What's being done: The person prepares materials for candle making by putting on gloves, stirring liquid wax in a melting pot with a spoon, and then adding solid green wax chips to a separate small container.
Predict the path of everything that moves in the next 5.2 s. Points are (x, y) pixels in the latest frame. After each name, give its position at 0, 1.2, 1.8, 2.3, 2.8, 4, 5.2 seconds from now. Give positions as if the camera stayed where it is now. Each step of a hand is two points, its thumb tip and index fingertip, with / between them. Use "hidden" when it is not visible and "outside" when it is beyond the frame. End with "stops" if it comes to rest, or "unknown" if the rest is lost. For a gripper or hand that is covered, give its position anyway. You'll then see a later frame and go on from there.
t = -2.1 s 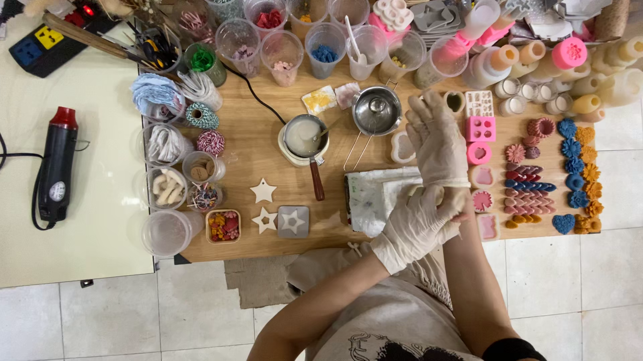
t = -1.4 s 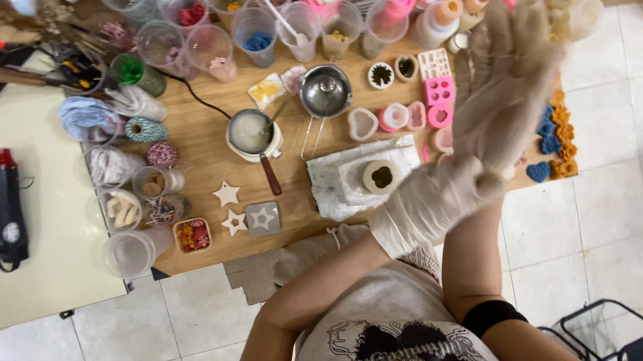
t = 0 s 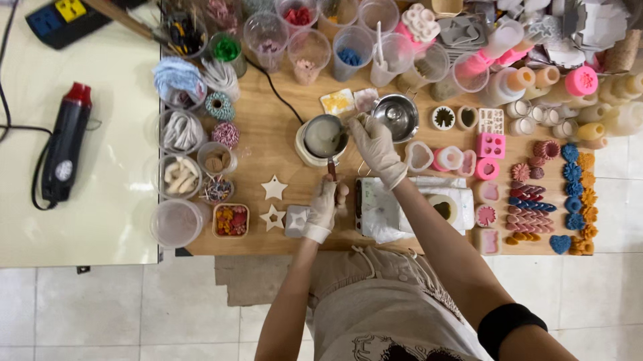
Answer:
small stirring spoon: (344, 131) (322, 126) (318, 123) (313, 121) (313, 119) hidden (335, 139)
left hand: (332, 177)/(341, 179) (338, 169)/(342, 176) (339, 172)/(342, 173) (331, 173)/(334, 171) (322, 172)/(327, 176) (308, 169)/(311, 172) (310, 163)/(309, 176)
right hand: (354, 124)/(352, 125) (335, 111)/(342, 120) (325, 110)/(331, 116) (321, 112)/(320, 113) (320, 113)/(323, 116) (313, 129)/(314, 126) (349, 148)/(341, 143)

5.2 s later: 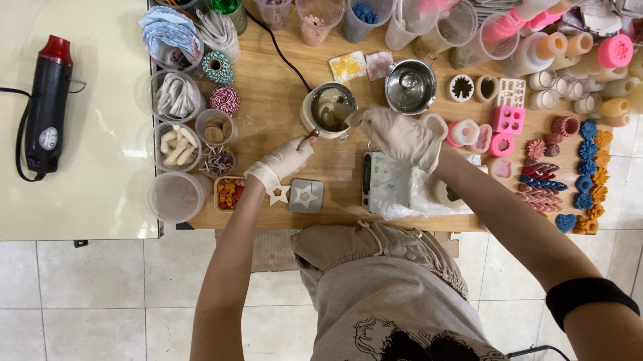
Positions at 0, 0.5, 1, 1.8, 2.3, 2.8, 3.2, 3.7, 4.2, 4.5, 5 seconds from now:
small stirring spoon: (349, 118) (347, 101) (346, 94) (360, 92) (364, 88) (352, 93) (338, 90) (326, 89) (334, 80) (339, 76) (333, 79)
left hand: (315, 141)/(314, 155) (318, 139)/(315, 155) (318, 140)/(313, 155) (313, 142)/(309, 155) (311, 146)/(296, 147) (318, 146)/(307, 148) (323, 144)/(309, 146) (316, 127)/(304, 134) (306, 95)/(292, 119) (301, 93)/(290, 120) (297, 94)/(291, 116)
right hand: (362, 127)/(353, 121) (358, 104)/(356, 100) (358, 98)/(361, 98) (369, 86)/(370, 87) (369, 93)/(370, 92) (358, 96)/(370, 90) (337, 98)/(345, 92) (340, 91)/(326, 87) (346, 80)/(332, 80) (349, 78)/(339, 70) (352, 83)/(330, 76)

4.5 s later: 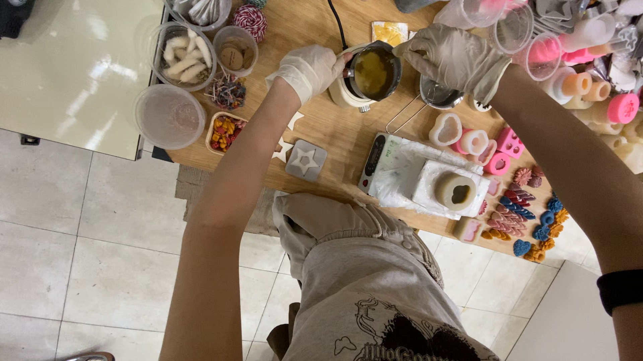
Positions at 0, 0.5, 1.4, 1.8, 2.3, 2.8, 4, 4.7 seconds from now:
small melting pot with wooden handle: (374, 72) (373, 70) (374, 70) (374, 69) (374, 66) (376, 65) (374, 61) (373, 58)
small stirring spoon: (400, 51) (396, 51) (406, 76) (408, 72) (413, 77) (419, 57) (399, 71) (410, 53)
left hand: (349, 55)/(323, 81) (345, 53)/(325, 76) (343, 54)/(327, 84) (340, 59)/(329, 87) (339, 61)/(330, 87) (340, 63)/(332, 89) (340, 64)/(336, 88) (337, 67)/(337, 92)
right hand: (410, 57)/(402, 44) (413, 62)/(394, 46) (410, 82)/(404, 78) (404, 73)/(397, 77) (419, 78)/(414, 76) (423, 57)/(420, 55) (395, 71)/(394, 75) (417, 49)/(412, 51)

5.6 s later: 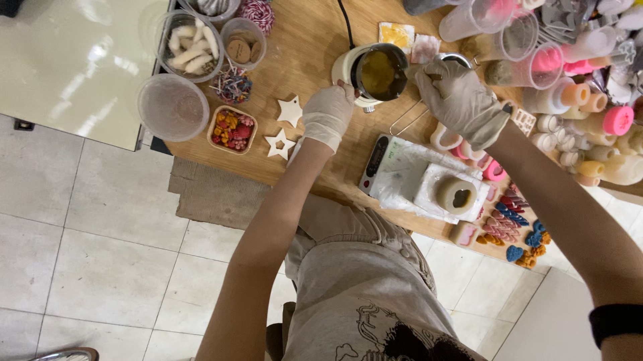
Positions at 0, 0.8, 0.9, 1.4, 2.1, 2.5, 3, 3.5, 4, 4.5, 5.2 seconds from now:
small melting pot with wooden handle: (380, 72) (379, 67) (378, 66) (381, 67) (380, 68) (381, 68) (380, 70) (380, 72) (375, 71) (370, 79) (367, 84)
small stirring spoon: (417, 73) (395, 41) (390, 39) (403, 56) (408, 64) (411, 62) (417, 55) (422, 75) (418, 63) (407, 56) (397, 62)
left hand: (348, 80)/(345, 104) (347, 68)/(336, 94) (348, 56)/(334, 79) (349, 55)/(336, 70) (347, 55)/(335, 71) (350, 53)/(337, 70) (349, 57)/(337, 73) (347, 58)/(336, 74) (342, 65)/(326, 84) (338, 72)/(322, 91) (338, 78)/(319, 95)
right hand: (419, 77)/(413, 73) (406, 52)/(397, 39) (406, 50)/(393, 36) (412, 59)/(404, 54) (410, 66)/(407, 62) (408, 68)/(406, 65) (418, 58)/(411, 53) (425, 69)/(419, 62) (419, 59)/(410, 57) (406, 55)/(401, 47) (397, 66)/(395, 57)

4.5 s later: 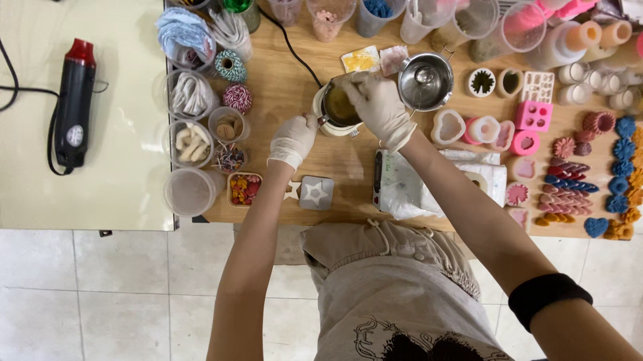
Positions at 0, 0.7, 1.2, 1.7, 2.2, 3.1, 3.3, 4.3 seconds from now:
small melting pot with wooden handle: (343, 103) (342, 108) (340, 107) (339, 108) (333, 119) (336, 108) stops
small stirring spoon: (348, 84) (346, 89) (350, 94) (347, 108) (344, 99) (340, 83) (348, 83) (349, 92)
right hand: (345, 84)/(340, 79) (346, 93)/(343, 85) (347, 95)/(344, 91) (344, 114)/(342, 108) (327, 105)/(324, 100) (339, 86)/(349, 97) (345, 87)/(352, 89) (347, 96)/(348, 91)

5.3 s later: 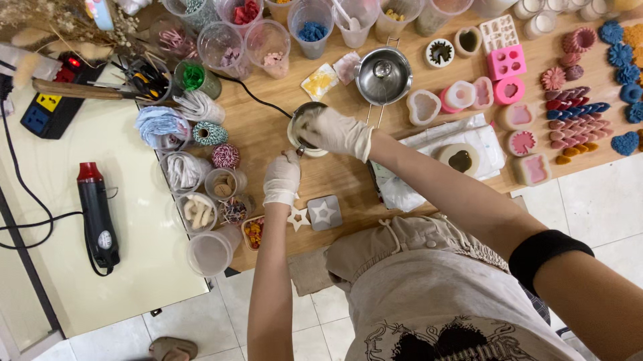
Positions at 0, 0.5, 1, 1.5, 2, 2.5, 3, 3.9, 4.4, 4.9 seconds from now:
small melting pot with wooden handle: (310, 125) (312, 126) (310, 123) (311, 126) (313, 125) (312, 129) (315, 130) (314, 127) (301, 128) (276, 146)
small stirring spoon: (306, 127) (310, 116) (311, 124) (324, 120) (313, 128) (298, 127) (304, 117) (315, 135) (325, 128) (305, 138)
left hand: (288, 149)/(292, 166) (287, 149)/(290, 165) (288, 149)/(292, 165) (288, 152)/(295, 170) (289, 151)/(297, 170) (291, 155)/(298, 174) (293, 155)/(301, 172) (292, 150)/(300, 169) (278, 158)/(290, 174) (263, 192)/(287, 205)
right hand: (298, 137)/(303, 136) (308, 122)/(308, 123) (303, 128)/(305, 130) (319, 117)/(317, 117) (311, 127)/(305, 125) (283, 128)/(287, 122) (299, 120)/(299, 118) (305, 138)/(313, 136) (380, 115)/(396, 106) (370, 105)/(369, 105)

